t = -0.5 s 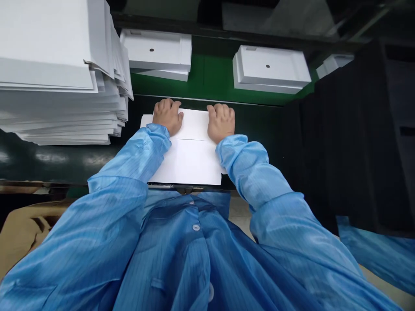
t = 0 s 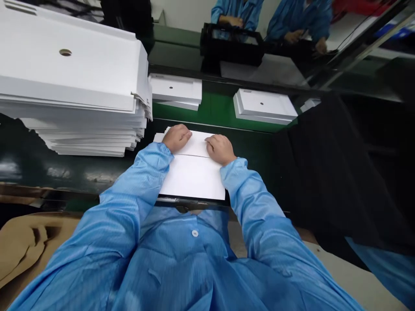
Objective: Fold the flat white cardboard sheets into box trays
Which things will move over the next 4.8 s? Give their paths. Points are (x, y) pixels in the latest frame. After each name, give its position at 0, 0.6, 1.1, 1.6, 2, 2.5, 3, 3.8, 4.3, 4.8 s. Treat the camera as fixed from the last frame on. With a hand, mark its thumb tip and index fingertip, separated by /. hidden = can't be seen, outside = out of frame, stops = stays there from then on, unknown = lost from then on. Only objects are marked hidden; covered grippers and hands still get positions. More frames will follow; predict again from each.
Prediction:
left hand: (191, 133)/(191, 135) (183, 143)/(183, 144) (178, 141)/(180, 141) (180, 144)/(185, 138) (181, 145)/(184, 137) (180, 142)/(184, 136) (182, 143)/(184, 137) (195, 139)/(195, 137) stops

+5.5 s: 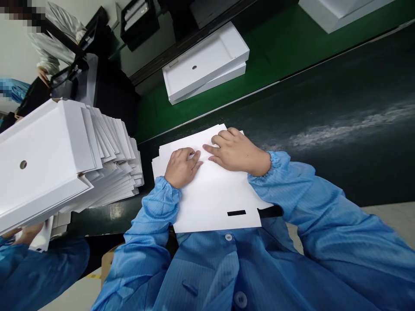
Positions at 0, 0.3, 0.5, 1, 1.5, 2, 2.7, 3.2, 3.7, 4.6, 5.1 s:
left hand: (201, 162)/(201, 153) (204, 162)/(201, 154) (204, 161)/(201, 155) (205, 162)/(203, 155) (206, 160)/(201, 159) (207, 161)/(206, 152) (205, 161)/(208, 156) stops
right hand: (211, 157)/(203, 147) (210, 160)/(203, 147) (210, 158)/(204, 147) (212, 162)/(203, 147) (211, 159)/(206, 149) (213, 158)/(212, 152) (216, 157)/(214, 154) (230, 160)/(225, 152) (229, 158)/(226, 148) (227, 159)/(226, 158) (231, 153)/(230, 153)

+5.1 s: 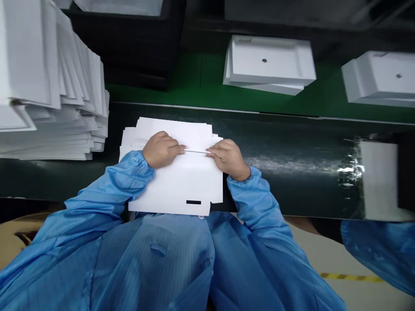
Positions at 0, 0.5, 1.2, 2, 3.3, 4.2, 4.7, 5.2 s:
white die-cut cardboard sheet: (175, 175) (174, 173) (172, 176) (168, 178) stops
left hand: (185, 150)/(185, 147) (173, 147)/(174, 146) (161, 151)/(160, 150) (151, 155)/(154, 150) (143, 156)/(147, 152) (142, 164)/(143, 152) (140, 156)/(141, 152) (136, 152)/(136, 153)
right hand: (208, 152)/(206, 151) (200, 154)/(201, 149) (176, 152)/(176, 153) (163, 156)/(163, 151) (146, 158)/(150, 153) (145, 158)/(151, 154) (144, 155)/(151, 153) (147, 154)/(156, 154)

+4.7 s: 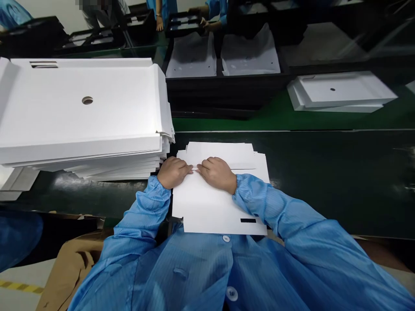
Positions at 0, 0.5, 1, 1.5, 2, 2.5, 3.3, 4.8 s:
white die-cut cardboard sheet: (222, 192) (222, 191) (219, 192) (217, 190) (220, 195) (219, 196) (219, 197) (238, 182)
left hand: (192, 170)/(192, 168) (192, 167)/(191, 167) (189, 166)/(187, 169) (189, 165)/(186, 167) (191, 168)/(191, 169) (197, 173)/(197, 170) (195, 173)/(194, 175) (195, 170)/(190, 159)
right hand: (197, 170)/(200, 168) (201, 168)/(205, 169) (215, 169)/(216, 168) (248, 164)/(243, 167) (237, 172)/(236, 171) (202, 173)/(209, 172) (228, 172)/(234, 176) (291, 191)/(281, 190)

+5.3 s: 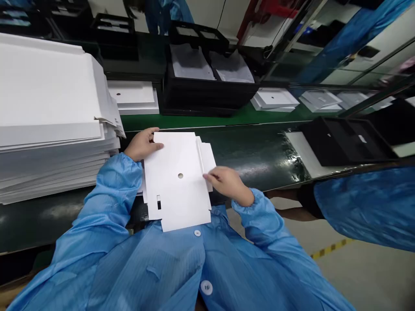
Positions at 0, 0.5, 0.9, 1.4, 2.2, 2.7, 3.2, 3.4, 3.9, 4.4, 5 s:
left hand: (166, 147)/(161, 131) (159, 151)/(154, 145) (156, 153)/(156, 153) (169, 168)/(167, 158) (170, 162)/(167, 159) (164, 155)/(166, 156) (164, 153)/(165, 146) (164, 155)/(164, 148) (165, 150)/(165, 149) (163, 147)/(163, 147) (164, 147)/(164, 146)
right hand: (203, 175)/(208, 180) (191, 145)/(186, 144) (191, 149)/(189, 144) (184, 160)/(180, 150) (176, 160)/(174, 156) (175, 153)/(174, 155) (170, 154)/(170, 145) (170, 153)/(170, 146) (172, 149)/(172, 145) (182, 145)/(179, 145) (184, 145)/(179, 146)

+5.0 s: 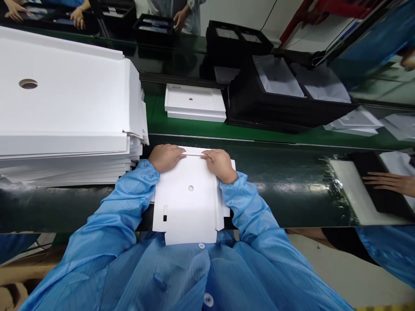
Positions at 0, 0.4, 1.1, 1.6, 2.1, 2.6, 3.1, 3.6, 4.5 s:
white die-cut cardboard sheet: (191, 189) (201, 172) (191, 195) (190, 198) (188, 201) (187, 206) (189, 208) stops
left hand: (184, 154)/(184, 152) (179, 162)/(172, 140) (177, 169)/(180, 161) (175, 173)/(177, 167) (173, 176)/(174, 174) (174, 180)/(173, 185) (184, 203)/(175, 197) (192, 198)/(191, 184) (193, 186)/(193, 187)
right hand: (205, 155)/(200, 154) (231, 151)/(227, 149) (224, 176)/(229, 168) (223, 174)/(221, 173) (221, 179)/(217, 176) (218, 187)/(216, 183) (207, 197)/(210, 184) (203, 201)/(203, 185) (204, 188)/(205, 187)

